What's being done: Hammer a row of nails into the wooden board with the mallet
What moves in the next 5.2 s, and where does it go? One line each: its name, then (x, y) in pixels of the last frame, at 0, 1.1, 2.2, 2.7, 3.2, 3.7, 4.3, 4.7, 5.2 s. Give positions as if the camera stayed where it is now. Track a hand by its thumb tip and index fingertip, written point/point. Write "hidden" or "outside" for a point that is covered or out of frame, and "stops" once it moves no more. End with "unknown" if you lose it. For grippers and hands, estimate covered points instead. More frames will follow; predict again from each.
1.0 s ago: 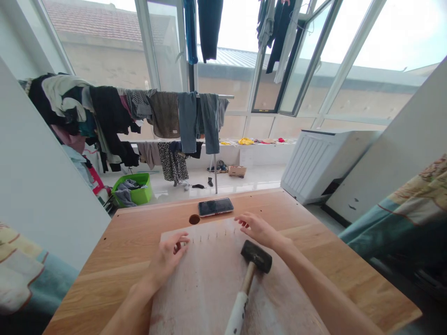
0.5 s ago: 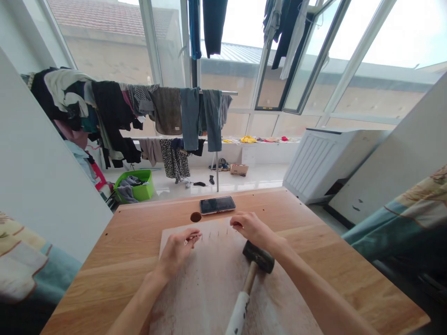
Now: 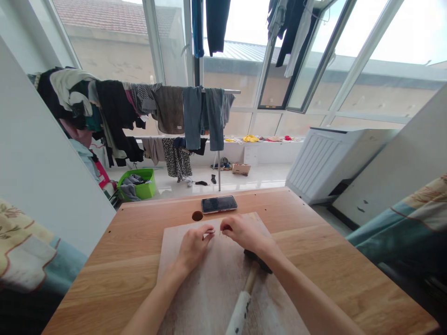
rubber mallet: (251, 278) (251, 278) (251, 278) (270, 280) (281, 270) (282, 270) (273, 249) (287, 268) (286, 270)
wooden board: (225, 281) (188, 287) (226, 286) (232, 275) stops
metal nail: hidden (196, 263) (196, 263) (222, 244) (243, 229) (247, 231) (248, 228) (252, 231) (252, 231)
metal nail: hidden (235, 280) (235, 280) (235, 280) (235, 280) (235, 280) (235, 280) (239, 255) (243, 230)
left hand: (212, 233)/(215, 231) (112, 333)/(118, 303) (176, 313)/(180, 291) (238, 271)/(241, 276) (246, 229)/(251, 229) (250, 232)/(254, 232) (249, 233)/(255, 226) (238, 275)/(243, 278) (241, 236)/(248, 235)
right hand: (225, 231)/(221, 236) (254, 284)/(248, 266) unknown

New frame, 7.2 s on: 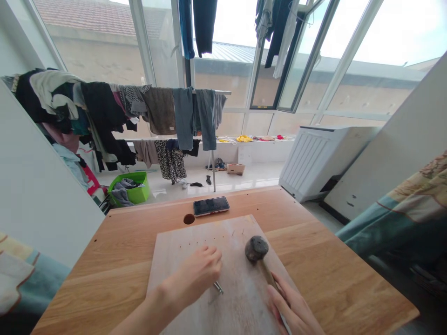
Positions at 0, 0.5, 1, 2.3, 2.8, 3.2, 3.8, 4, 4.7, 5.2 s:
rubber mallet: (268, 275) (268, 275) (261, 267) (260, 277) (260, 278) (248, 263) (245, 262) (251, 275) stops
metal nail: (213, 284) (213, 284) (213, 284) (219, 243) (213, 234) (213, 236) (213, 237) (215, 238) (222, 243) (215, 235)
left hand: (212, 269)/(215, 274) (223, 234)/(227, 233) (222, 237)/(227, 229) (217, 250)/(223, 250) (214, 237)/(216, 238) (213, 238)/(216, 241) (215, 246)/(216, 243) (215, 283)/(216, 275) (215, 251)/(221, 255) (216, 237)/(222, 237)
right hand: (272, 291)/(268, 278) (269, 297)/(266, 278) (257, 275)/(251, 268) (261, 301)/(257, 279) (261, 291)/(258, 275) (243, 267)/(239, 263) (238, 269)/(235, 262) (248, 282)/(248, 272) stops

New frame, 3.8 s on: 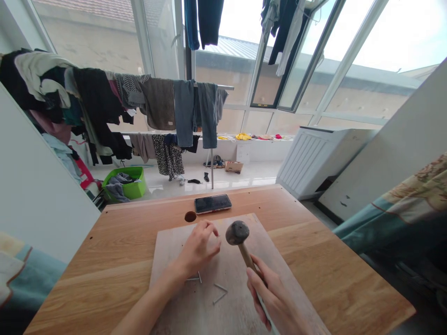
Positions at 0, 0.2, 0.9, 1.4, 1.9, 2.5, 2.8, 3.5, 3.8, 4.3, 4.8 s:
rubber mallet: (249, 262) (255, 274) (255, 273) (255, 273) (244, 255) (237, 254) (250, 261) (253, 267) (250, 273) (237, 256) (228, 253)
metal nail: (217, 235) (218, 237) (225, 241) (219, 234) stops
metal nail: (221, 288) (221, 288) (221, 288) (221, 288) (221, 288) (221, 288) (221, 288) (207, 238) stops
left hand: (218, 245)/(219, 242) (219, 282)/(220, 274) (218, 249)/(224, 253) (219, 235)/(225, 235) (216, 236)/(221, 224) (216, 237)/(221, 226) (217, 255)/(220, 248) (206, 243)/(212, 242) (206, 239)/(211, 239) (205, 239)/(210, 232) (206, 239)/(211, 234)
right hand: (244, 268)/(239, 261) (253, 282)/(250, 271) (252, 281)/(248, 270) (253, 279)/(248, 270) (240, 259)/(234, 251) (233, 257)/(228, 252) (244, 265)/(240, 258) (249, 271)/(245, 261) (249, 281)/(246, 268) (234, 261)/(229, 254) (222, 257)/(219, 250)

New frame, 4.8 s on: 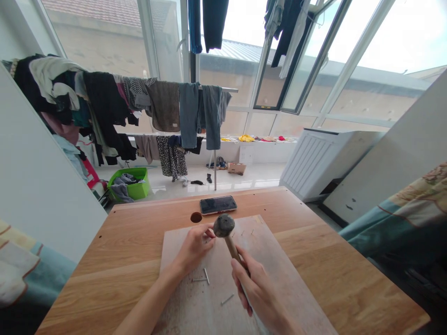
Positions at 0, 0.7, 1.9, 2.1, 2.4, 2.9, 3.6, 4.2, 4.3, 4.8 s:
rubber mallet: (235, 254) (248, 271) (252, 275) (252, 274) (248, 273) (222, 257) (234, 268) (244, 278) stops
metal nail: (227, 300) (227, 300) (206, 235) (209, 236) (206, 238) stops
metal nail: (207, 276) (207, 276) (207, 276) (207, 276) (207, 276) (207, 276) (203, 262) (199, 249) (196, 244) (199, 237)
left hand: (213, 240)/(217, 235) (217, 277)/(216, 268) (199, 241)/(206, 243) (205, 242)/(211, 240) (207, 241)/(209, 236) (205, 241)/(208, 236) (202, 274)/(208, 279) (190, 257)/(200, 264) (190, 248)/(199, 251) (196, 241)/(204, 239)
right hand: (231, 258)/(226, 251) (246, 279)/(242, 267) (252, 285)/(249, 272) (252, 284)/(248, 272) (247, 280)/(244, 269) (219, 263)/(214, 255) unknown

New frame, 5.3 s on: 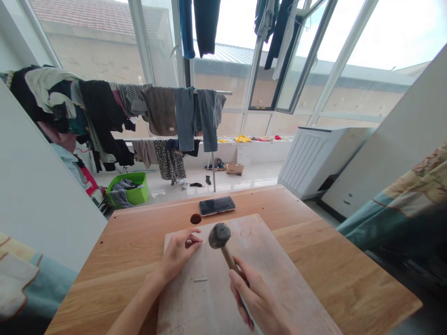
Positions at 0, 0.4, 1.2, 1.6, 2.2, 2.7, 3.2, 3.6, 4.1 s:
rubber mallet: (232, 263) (216, 260) (239, 276) (235, 269) (218, 257) (227, 264) (237, 273) (236, 274) (223, 264)
metal nail: (201, 280) (201, 280) (201, 280) (201, 280) (201, 280) (201, 280) (192, 260) (186, 247) (189, 244)
left hand: (199, 243)/(201, 234) (199, 243)/(203, 238) (187, 273)/(193, 280) (193, 261)/(193, 261) (197, 244)/(200, 239) (196, 257)/(194, 253) (183, 264)/(186, 274) (182, 252)/(188, 258) (189, 245)/(191, 240)
right hand: (227, 270)/(222, 262) (211, 265)/(206, 257) (238, 286)/(236, 274) (231, 277)/(228, 266) (214, 262)/(209, 257) (223, 273)/(219, 262) (234, 283)/(232, 270) (234, 282)/(230, 270) (219, 269)/(214, 264)

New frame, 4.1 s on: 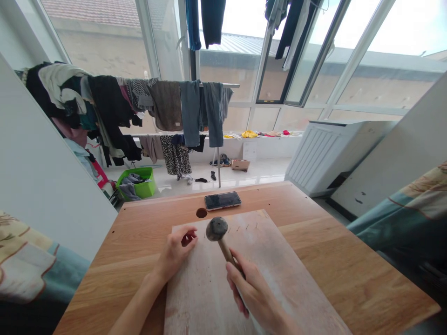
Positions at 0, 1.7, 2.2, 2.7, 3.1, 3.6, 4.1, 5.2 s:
rubber mallet: (228, 257) (255, 271) stops
wooden board: (240, 275) (286, 266) (316, 264) (237, 268) (228, 268) (228, 268) (228, 268) (177, 296)
metal nail: (195, 237) (239, 225) (239, 225) (239, 225) hidden hidden hidden hidden
left hand: (195, 238)/(196, 233) (244, 307)/(248, 280) (289, 301)/(277, 263) (178, 289)/(178, 272) (194, 235)/(196, 228) (207, 231)/(212, 228) (216, 228)/(219, 226) unknown
right hand: (225, 262)/(219, 257) (345, 276)/(331, 259) unknown

